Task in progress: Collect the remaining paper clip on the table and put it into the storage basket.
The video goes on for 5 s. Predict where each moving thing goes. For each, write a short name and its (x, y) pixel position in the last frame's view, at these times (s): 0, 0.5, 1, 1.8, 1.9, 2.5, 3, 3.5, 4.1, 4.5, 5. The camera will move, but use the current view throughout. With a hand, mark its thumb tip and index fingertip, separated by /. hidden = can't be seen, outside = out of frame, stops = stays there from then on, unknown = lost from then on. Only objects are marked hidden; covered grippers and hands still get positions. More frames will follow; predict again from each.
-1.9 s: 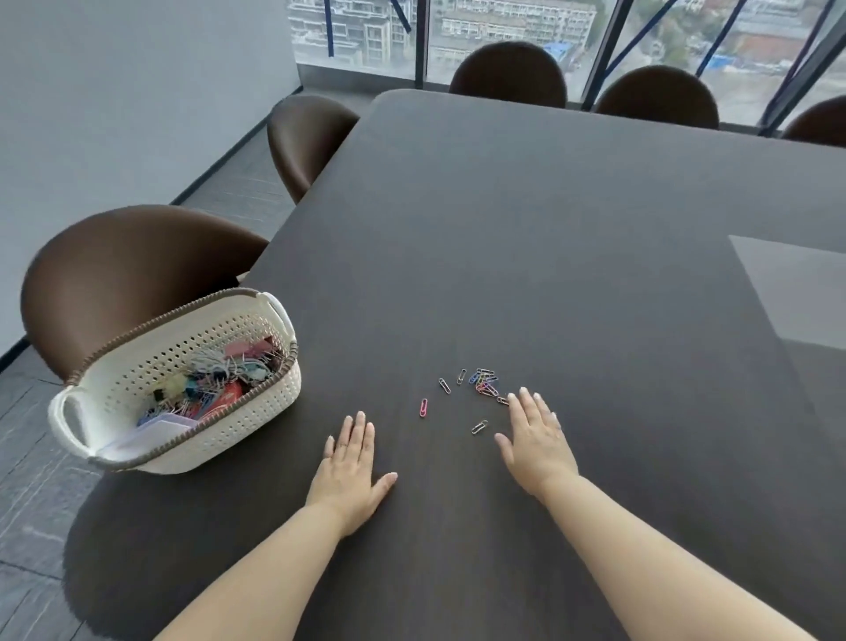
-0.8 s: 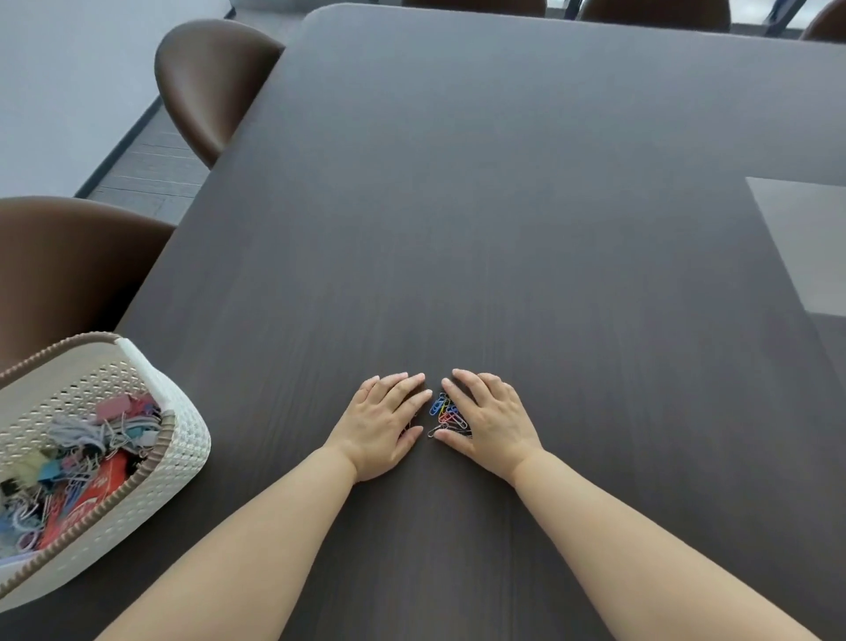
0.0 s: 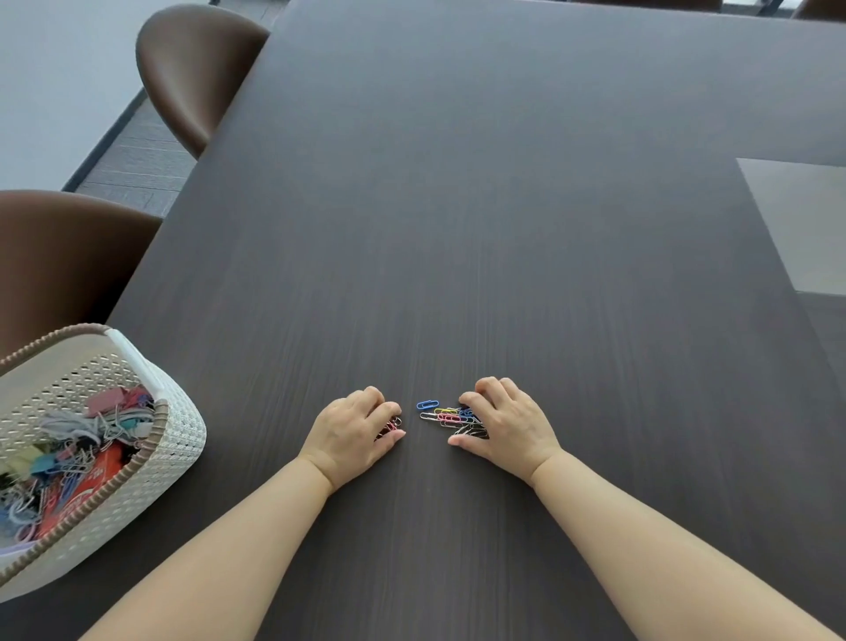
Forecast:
left hand: (402, 426)/(393, 409) (403, 420)/(378, 427) (378, 445)/(358, 456) outside outside (196, 411)/(220, 388) (387, 462)/(363, 451) (416, 429)/(405, 424) (435, 415)/(423, 409) (417, 412)/(413, 408) (387, 400)/(394, 403)
right hand: (450, 432)/(466, 399) (449, 403)/(475, 417) (449, 423)/(478, 442) (7, 430)/(44, 414) (16, 426)/(64, 415) (360, 385)/(361, 360) (488, 458)/(509, 429) (467, 444)/(469, 435) (482, 440)/(485, 436) (483, 436)/(481, 433) (452, 399)/(466, 404)

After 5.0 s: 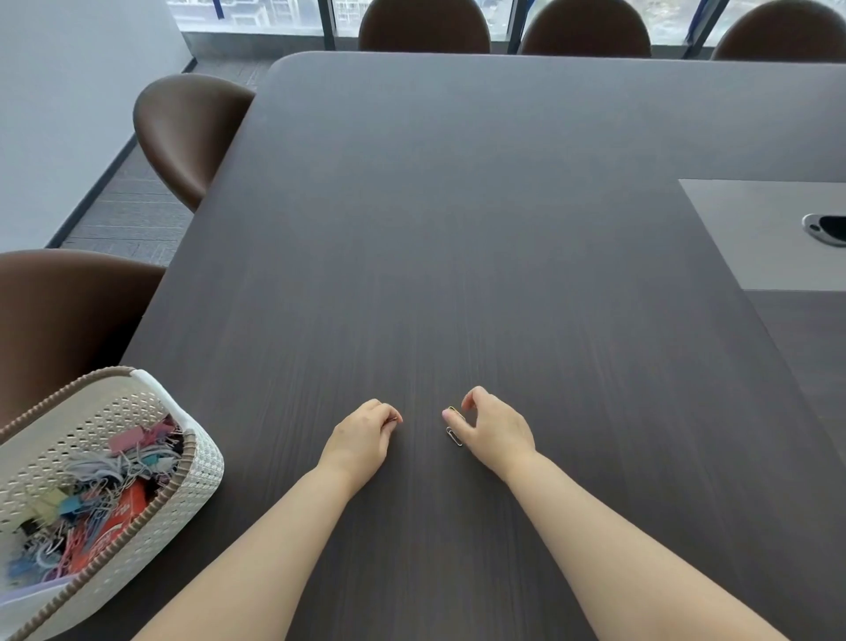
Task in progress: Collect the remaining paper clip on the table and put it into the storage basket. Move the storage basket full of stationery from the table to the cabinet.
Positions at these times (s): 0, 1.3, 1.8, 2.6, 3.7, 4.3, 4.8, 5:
white woven storage basket: (95, 500) (95, 500) (95, 500) (92, 496) outside hidden hidden outside
left hand: (392, 417)/(398, 419) (13, 515)/(26, 490) outside outside unknown
right hand: (452, 410)/(465, 414) (125, 441)/(135, 453) (61, 475)/(51, 473) (150, 439)/(164, 367) outside unknown

